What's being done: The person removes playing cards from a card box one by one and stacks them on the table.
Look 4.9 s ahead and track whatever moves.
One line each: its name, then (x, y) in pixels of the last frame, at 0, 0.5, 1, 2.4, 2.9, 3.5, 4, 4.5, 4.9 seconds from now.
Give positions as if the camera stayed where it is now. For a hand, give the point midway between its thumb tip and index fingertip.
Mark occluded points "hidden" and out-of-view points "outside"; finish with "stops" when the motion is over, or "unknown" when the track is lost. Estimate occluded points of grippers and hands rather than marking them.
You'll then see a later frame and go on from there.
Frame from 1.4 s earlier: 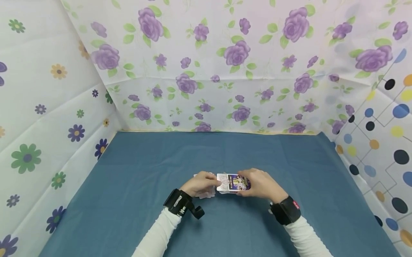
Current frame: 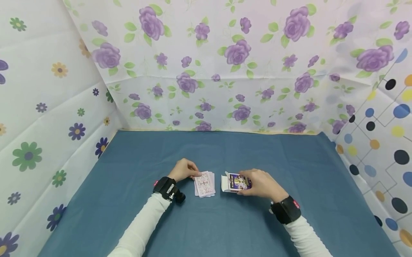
red-backed playing card: hidden hidden hidden (221, 180) (209, 177) (205, 184) (204, 183) (203, 183) (204, 187)
left hand: (198, 173) (200, 172) (224, 180) (210, 180) (197, 170) (195, 172) (194, 172) (197, 171) (222, 177)

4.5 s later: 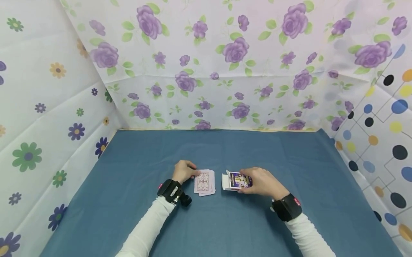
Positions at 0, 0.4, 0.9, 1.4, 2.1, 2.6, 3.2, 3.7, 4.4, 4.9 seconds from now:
red-backed playing card: hidden hidden hidden (225, 180) (212, 170) (200, 177) (199, 178) (196, 180) stops
left hand: (197, 169) (222, 175) (224, 181) (220, 181) (201, 166) (194, 168) (193, 172) (212, 174) (222, 183) (221, 183)

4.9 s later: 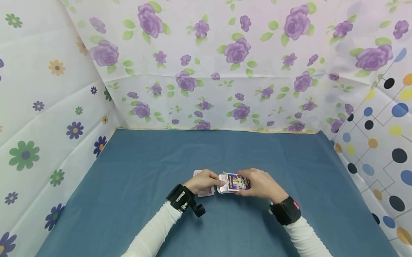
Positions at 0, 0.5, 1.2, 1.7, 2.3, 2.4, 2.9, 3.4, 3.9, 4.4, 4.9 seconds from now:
red-backed playing card: (224, 181) (220, 178) (210, 176) (199, 180) stops
red-backed playing card: hidden hidden hidden hidden hidden hidden hidden hidden (225, 183) (222, 180) (219, 177)
left hand: (221, 184) (209, 178) (200, 167) (192, 169) (194, 172) (195, 171) (222, 178) (223, 184) (223, 185) (214, 180) (210, 173)

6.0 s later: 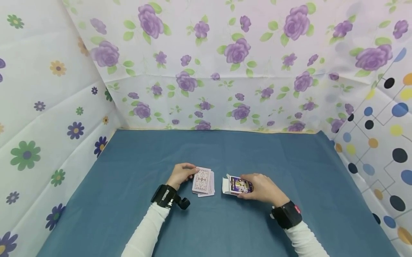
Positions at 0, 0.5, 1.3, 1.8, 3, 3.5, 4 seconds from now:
red-backed playing card: hidden hidden hidden hidden (215, 177) (202, 179) (200, 181)
left hand: (196, 167) (195, 170) (223, 179) (222, 189) (206, 175) (195, 168) (193, 172)

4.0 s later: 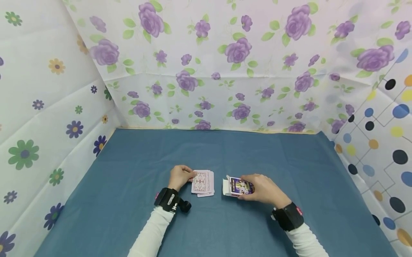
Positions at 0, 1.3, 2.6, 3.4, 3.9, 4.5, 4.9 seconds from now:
red-backed playing card: hidden hidden (213, 180) (200, 180) stops
left hand: (193, 172) (223, 187) (207, 177) (194, 170) (193, 171) (198, 170) (224, 184)

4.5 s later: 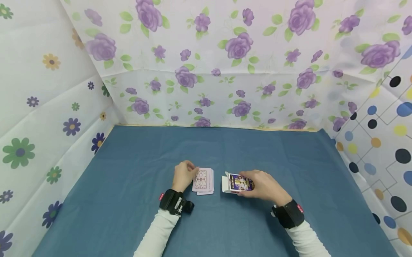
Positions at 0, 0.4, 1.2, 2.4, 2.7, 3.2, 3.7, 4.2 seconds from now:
red-backed playing card: hidden hidden (225, 182) (216, 179) (215, 178) (202, 180) (200, 180) (201, 177)
left hand: (198, 168) (223, 183) (221, 186) (207, 175) (204, 171) (194, 168) stops

